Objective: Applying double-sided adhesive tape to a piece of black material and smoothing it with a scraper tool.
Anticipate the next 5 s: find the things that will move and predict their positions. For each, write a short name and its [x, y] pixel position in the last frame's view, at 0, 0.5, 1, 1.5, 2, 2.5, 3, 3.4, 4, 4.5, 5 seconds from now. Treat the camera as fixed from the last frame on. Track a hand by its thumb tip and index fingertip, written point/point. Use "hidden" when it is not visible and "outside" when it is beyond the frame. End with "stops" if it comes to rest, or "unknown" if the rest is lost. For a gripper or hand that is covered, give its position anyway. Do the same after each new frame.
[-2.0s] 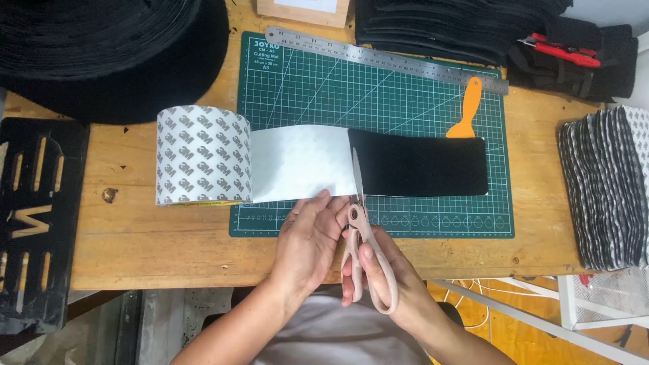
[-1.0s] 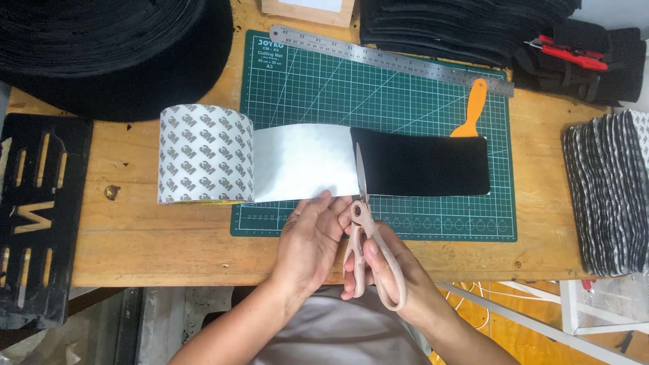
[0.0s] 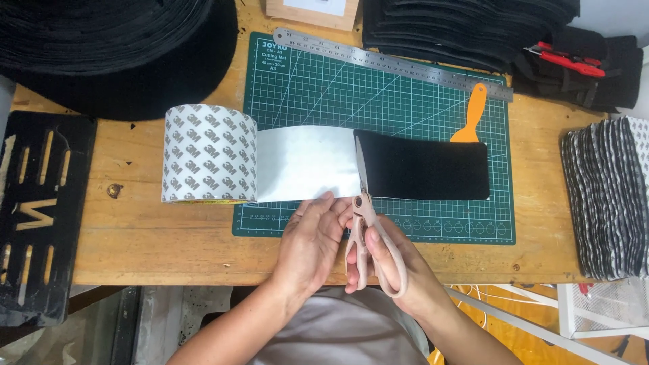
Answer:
pink-handled scissors: [366, 212] [367, 207] [367, 202] [367, 198] [367, 196] [369, 196] [370, 194] [372, 193] [372, 187] stops
left hand: [331, 194]/[336, 201] [332, 195]/[333, 208] [334, 194]/[341, 211] [335, 195]/[352, 214] [335, 194]/[350, 212] [336, 196]/[344, 214] [336, 196]/[348, 207] [334, 197]/[344, 197] [330, 203]/[343, 186] [330, 203]/[342, 187] [328, 205]/[338, 190]
right hand: [369, 232]/[350, 234] [368, 223]/[351, 236] [369, 217]/[346, 229] [369, 210]/[344, 221] [368, 205]/[346, 228] [369, 211]/[351, 226] [369, 209]/[357, 230] [371, 210]/[365, 226] [374, 200]/[363, 210] stops

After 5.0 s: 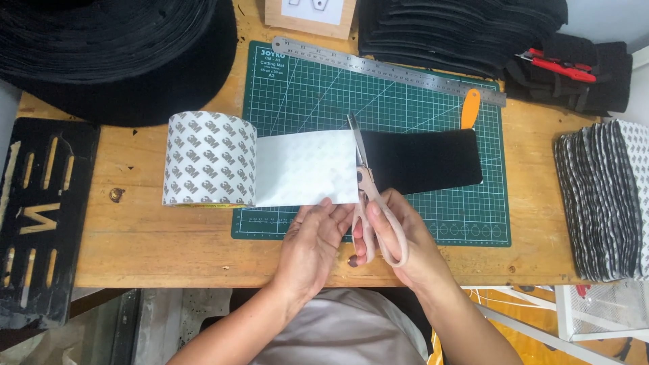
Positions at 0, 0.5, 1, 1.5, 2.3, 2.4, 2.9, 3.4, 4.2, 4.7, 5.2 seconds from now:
pink-handled scissors: [368, 189] [369, 186] [402, 185] [444, 179] [455, 186] [455, 186] [507, 185] [550, 164] [554, 150] [553, 142] [553, 142]
roll of double-sided tape: [210, 159] [210, 159] [217, 161] [240, 162] [265, 169] [265, 169] [223, 165] [206, 168] [206, 162] [237, 152] [237, 152]
left hand: [326, 208]/[335, 193] [327, 207]/[338, 188] [322, 203]/[350, 194] [315, 205]/[350, 181] [415, 266]/[379, 202] [397, 309]/[393, 253] [186, 199]/[159, 161] [148, 208]/[181, 152] [244, 217]/[250, 166] [333, 186]/[321, 152] [404, 191]/[401, 151]
right hand: [370, 202]/[362, 214] [371, 197]/[363, 210] [433, 201]/[386, 209] [449, 188]/[413, 183] [448, 194]/[424, 210] [451, 196]/[426, 205] [487, 223]/[487, 183] [528, 180]/[553, 193] [536, 152]/[557, 138] [482, 159]/[507, 125] [496, 148]/[502, 136]

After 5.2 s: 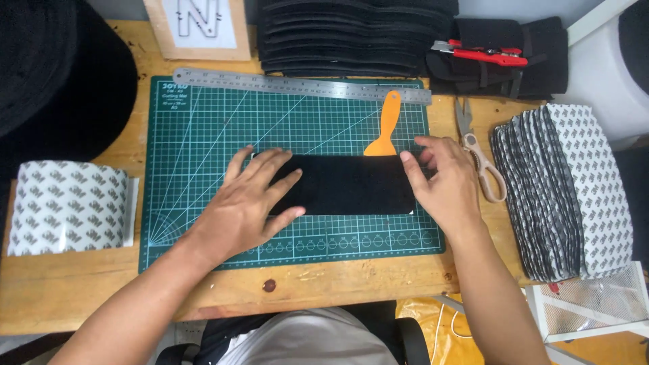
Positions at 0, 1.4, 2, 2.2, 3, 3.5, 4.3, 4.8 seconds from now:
orange plastic scraper: [387, 126] [404, 99] [293, 138] [289, 143] [315, 144] [416, 145] [283, 147] [279, 148]
left hand: [302, 213]/[300, 171] [271, 209]/[264, 183] [268, 206]/[263, 187] stops
right hand: [406, 157]/[416, 142] [411, 117]/[416, 112] [282, 150]/[291, 133] [278, 154]/[288, 145] [300, 155]/[308, 165] [397, 153]/[401, 171] [272, 161]/[279, 161] [258, 156]/[272, 166]

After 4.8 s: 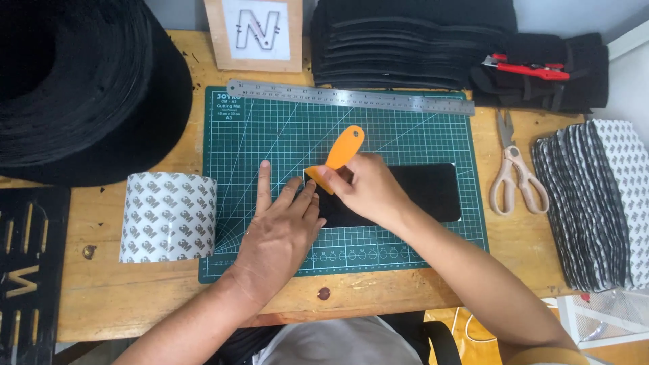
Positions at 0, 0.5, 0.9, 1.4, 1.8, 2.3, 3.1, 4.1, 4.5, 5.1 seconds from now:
black rectangular fabric piece: [383, 196] [383, 196] [383, 196] [380, 207] [380, 205] [381, 207] [381, 207] [372, 208] [362, 215] [358, 212]
orange plastic scraper: [337, 159] [473, 162] [355, 214] [333, 243] [366, 236] [411, 256] [492, 266] [452, 222] [406, 254] [388, 140]
left hand: [323, 218]/[315, 201] [319, 213]/[316, 199] [300, 208]/[315, 187] [290, 213]/[309, 185] [307, 213]/[325, 196] [318, 214]/[322, 199] [322, 218]/[324, 191] [356, 241]/[351, 211] [370, 262]/[346, 196] [364, 263]/[346, 196]
right hand: [316, 167]/[325, 176] [450, 168]/[450, 183] [356, 212]/[338, 196] [334, 229]/[308, 226] [361, 233]/[332, 227] [407, 248]/[378, 244] [483, 269]/[454, 248] [433, 233]/[423, 224] [396, 268]/[385, 260] [376, 152]/[379, 152]

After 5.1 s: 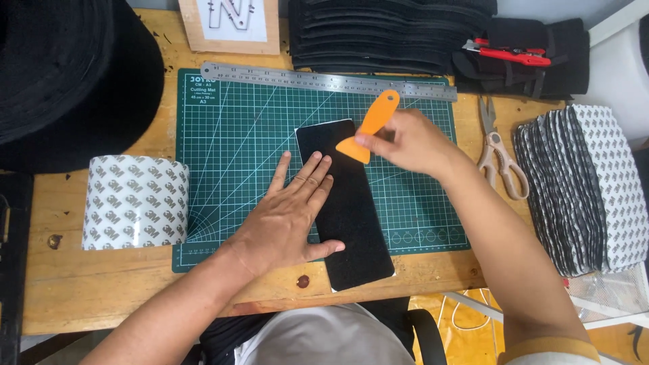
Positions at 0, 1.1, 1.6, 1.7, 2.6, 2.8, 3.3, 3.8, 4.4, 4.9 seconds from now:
black rectangular fabric piece: [345, 202] [345, 202] [345, 202] [345, 202] [345, 202] [345, 202] [345, 202] [343, 219] [338, 194] [333, 171]
orange plastic scraper: [370, 126] [319, 122] [363, 126] [374, 168] [339, 134] [329, 107] [334, 152] [345, 215] [391, 242] [363, 117]
left hand: [345, 250]/[328, 182] [347, 274]/[332, 267] [348, 259]/[340, 236] [344, 252]/[338, 212] [343, 253]/[337, 214] [341, 255]/[336, 217] [317, 199]/[323, 175] [328, 187]/[326, 150] [323, 183]/[327, 156] [329, 152]/[330, 122]
right hand: [357, 137]/[362, 138] [311, 138]/[317, 137] [349, 145]/[346, 143] [359, 184]/[354, 181] [334, 156]/[333, 155] [325, 128]/[327, 126] [330, 151]/[327, 145] [343, 202]/[333, 198] [384, 244]/[372, 233] [363, 113]/[352, 111]

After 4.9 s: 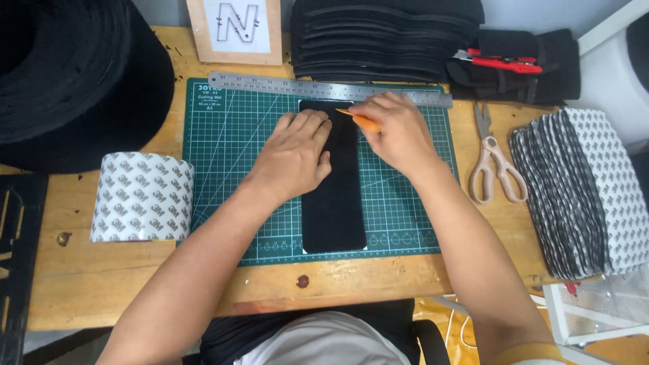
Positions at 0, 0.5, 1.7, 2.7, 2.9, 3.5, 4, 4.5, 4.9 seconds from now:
black rectangular fabric piece: [333, 174] [330, 174] [311, 185] [307, 172] [307, 172] [307, 172] [307, 172] [334, 165] [340, 165]
orange plastic scraper: [360, 121] [363, 171] [437, 104] [404, 190] [409, 196] [411, 202] [407, 193] [442, 142] [378, 174]
left hand: [328, 155]/[329, 127] [327, 153]/[327, 123] [324, 174]/[347, 168] [338, 181]/[350, 172] [339, 181]/[349, 173] [340, 179]/[348, 176] [338, 180]/[348, 177] [350, 215]/[362, 209] [327, 155]/[336, 139]
right hand: [360, 118]/[350, 116] [366, 169]/[352, 166] [409, 115]/[412, 100] [407, 190]/[387, 189] [410, 196]/[392, 194] [405, 204]/[386, 204] [394, 197]/[378, 197] [419, 141]/[414, 137] [377, 171]/[360, 166]

